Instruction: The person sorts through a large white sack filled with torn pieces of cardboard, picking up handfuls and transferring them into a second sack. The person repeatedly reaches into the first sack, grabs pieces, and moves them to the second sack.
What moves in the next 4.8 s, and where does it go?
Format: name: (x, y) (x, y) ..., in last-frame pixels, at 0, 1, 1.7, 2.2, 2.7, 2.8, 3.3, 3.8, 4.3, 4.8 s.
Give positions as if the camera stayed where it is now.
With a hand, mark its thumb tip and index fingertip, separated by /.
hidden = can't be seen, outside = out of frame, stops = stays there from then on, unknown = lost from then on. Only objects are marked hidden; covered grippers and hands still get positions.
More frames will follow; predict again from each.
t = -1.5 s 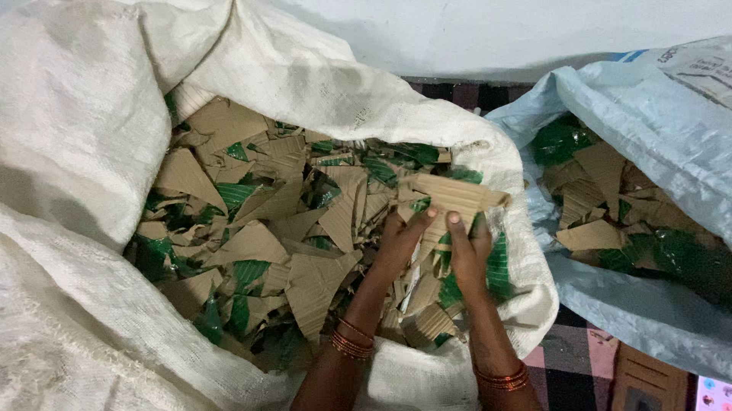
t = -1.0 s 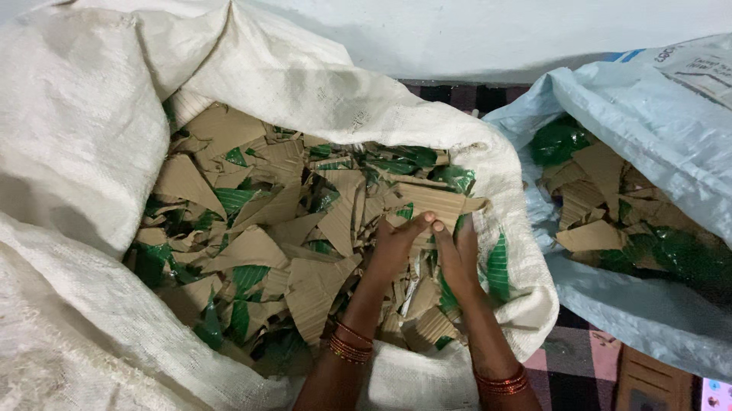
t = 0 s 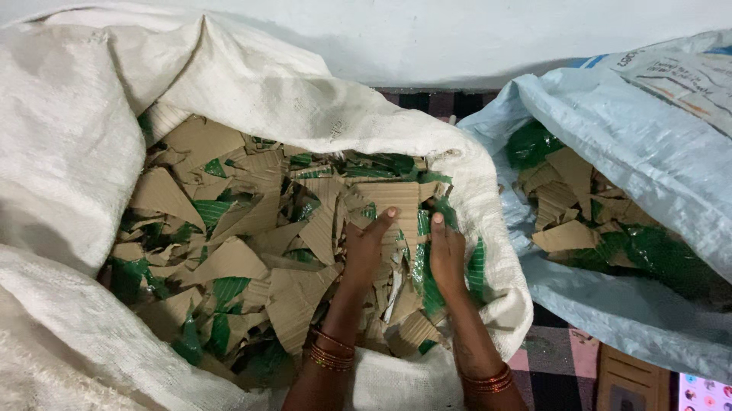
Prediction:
handful of brown cardboard scraps: (391, 209) (404, 205) (427, 210) (422, 214) (424, 211) (423, 211) (402, 195) (399, 201) (595, 233) (581, 200)
left hand: (394, 212)/(381, 210) (406, 208)/(392, 208) (426, 216)/(407, 225) (423, 218)/(407, 216) (426, 215)/(393, 236) (425, 216)/(392, 237) (407, 202)/(386, 209) (398, 206)/(372, 212) (574, 224)/(600, 205) (620, 203)/(617, 195)
right hand: (438, 216)/(430, 244) (439, 282)/(455, 260) outside outside outside outside (434, 263)/(436, 259) (444, 217)/(443, 213) (432, 223)/(434, 215) (433, 217)/(432, 220)

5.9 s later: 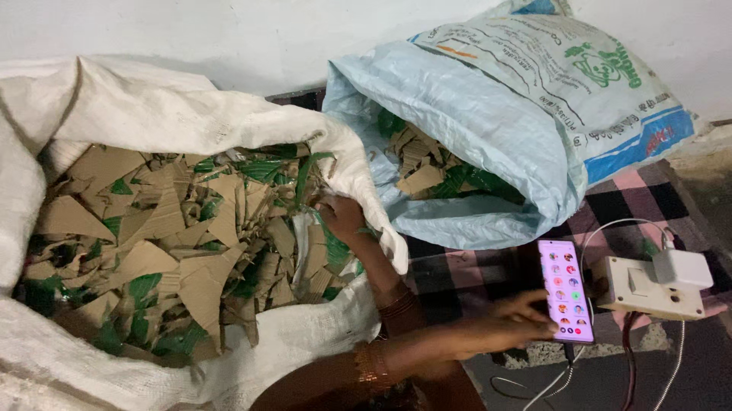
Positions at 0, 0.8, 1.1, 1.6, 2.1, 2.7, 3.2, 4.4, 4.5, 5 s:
smartphone in brown flip case: (558, 292) (558, 308) (544, 317) (495, 288) stops
left hand: (547, 330)/(542, 298) (584, 297)/(579, 256) (577, 293)/(571, 259) (516, 293)/(508, 261) (276, 210)/(272, 199) (346, 296)/(335, 232) (332, 310)/(339, 245) (293, 189)/(291, 192) (289, 189)/(275, 182) (302, 225)/(257, 183)
right hand: (320, 202)/(326, 206) (298, 207)/(304, 213) (300, 209)/(304, 212) (299, 212)/(305, 216) (332, 203)/(328, 194) (325, 205)/(322, 201) (322, 208)/(322, 209) (310, 216)/(316, 194) (318, 210)/(323, 194) (315, 212)/(328, 182)

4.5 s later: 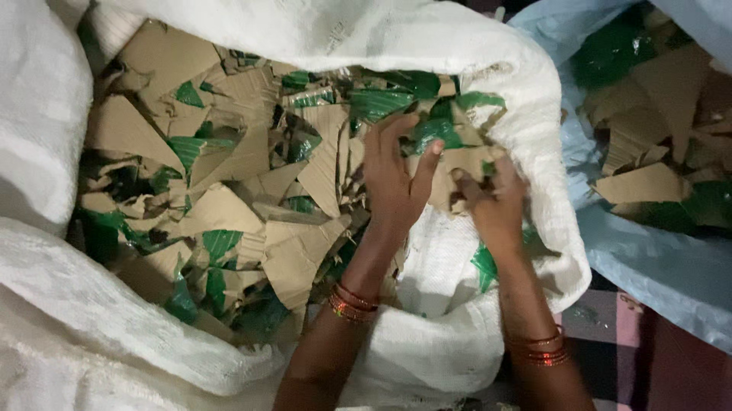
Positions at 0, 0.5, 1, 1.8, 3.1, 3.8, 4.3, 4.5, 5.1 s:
handful of green and brown cardboard scraps: (455, 166) (439, 172) (413, 154) (438, 115) (628, 156) hidden hidden hidden hidden
bunch of glossy green and brown cardboard scraps: hidden hidden hidden hidden hidden (447, 192) (456, 203) (452, 191) (411, 173)
left hand: (433, 145)/(408, 120) (421, 183)/(375, 109) (370, 142)/(352, 108) (453, 167)/(453, 173) outside (401, 147)/(352, 102) (412, 172)/(366, 107) (407, 162)/(373, 117) (380, 141)/(354, 113)
right hand: (453, 173)/(464, 148) (449, 177)/(483, 137) (435, 197)/(442, 152) (449, 194)/(472, 149) (463, 171)/(469, 158) (471, 183)/(472, 178) (439, 238)/(458, 173) (435, 217)/(451, 184) (408, 228)/(422, 158)

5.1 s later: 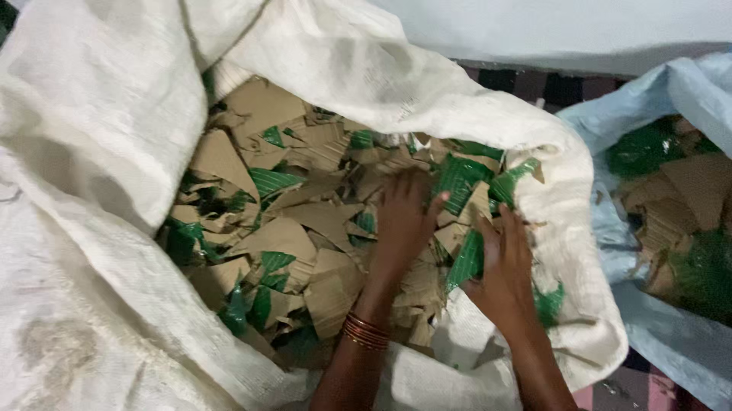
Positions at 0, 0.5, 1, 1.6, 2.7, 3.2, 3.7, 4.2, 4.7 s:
bunch of glossy green and brown cardboard scraps: (469, 223) (474, 210) (476, 210) (471, 217) (486, 221) stops
left hand: (447, 192)/(423, 167) (481, 223)/(448, 194) (482, 254)/(463, 183) (462, 229)/(448, 173) (467, 236)/(476, 193) (470, 238)/(478, 194) (471, 235)/(473, 183) (475, 238)/(476, 187) (476, 231)/(469, 176)
right hand: (459, 273)/(481, 210) (476, 279)/(484, 219) (477, 275)/(488, 215) (472, 252)/(502, 208) (482, 246)/(523, 214) (483, 247)/(523, 216) (493, 245)/(521, 216) (495, 247)/(516, 219) (500, 252)/(517, 219)

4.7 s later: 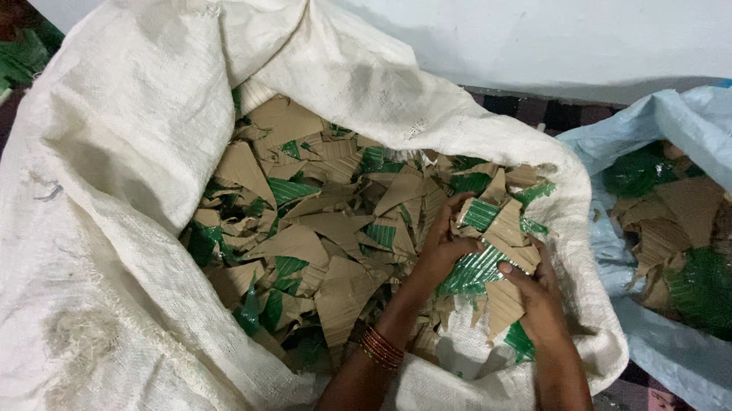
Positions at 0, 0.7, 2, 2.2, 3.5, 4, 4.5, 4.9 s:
bunch of glossy green and brown cardboard scraps: (494, 236) (636, 241) (610, 238) (583, 244) (597, 236) (623, 236) (649, 250) (635, 252)
left hand: (481, 245)/(473, 194) (467, 209)/(468, 195) (490, 236)/(487, 222) (498, 244)/(492, 226) (558, 249)/(528, 188) (577, 240)/(568, 199) (675, 294)/(688, 217) (635, 299)/(672, 240)
right hand: (503, 266)/(519, 236) (656, 272)/(702, 266) (643, 256)/(666, 248) (598, 257)/(622, 225) (482, 275)/(475, 278) (470, 267)/(479, 242) (473, 260)/(465, 251) (471, 257)/(464, 250)

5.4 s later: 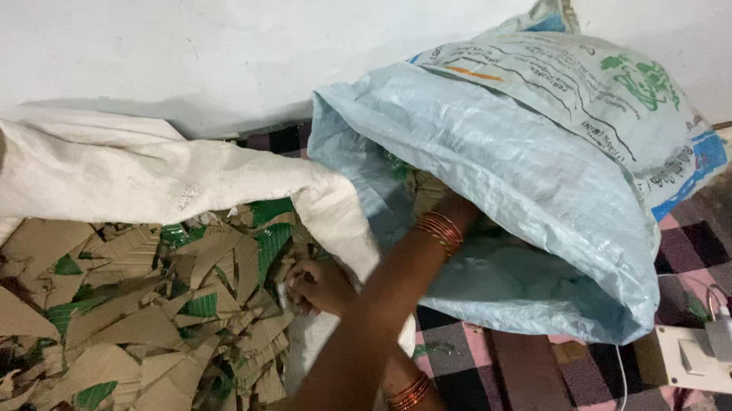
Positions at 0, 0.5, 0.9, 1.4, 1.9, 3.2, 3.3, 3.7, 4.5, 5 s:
left hand: (496, 189)/(500, 161) (459, 237)/(477, 201) (196, 288)/(181, 250) (104, 251)/(7, 222) (105, 229)/outside (217, 267)/(224, 235) (218, 271)/(211, 229) (126, 189)/(114, 171) (174, 228)/(153, 213) outside/(186, 393)
right hand: (293, 281)/(290, 282) (293, 277)/(292, 275) (300, 278)/(295, 275) (303, 279)/(298, 278) (305, 282)/(301, 280) (316, 280)/(314, 259) (314, 282)/(313, 262) (316, 280)/(318, 277) (315, 281)/(314, 273) (321, 281)/(318, 283)

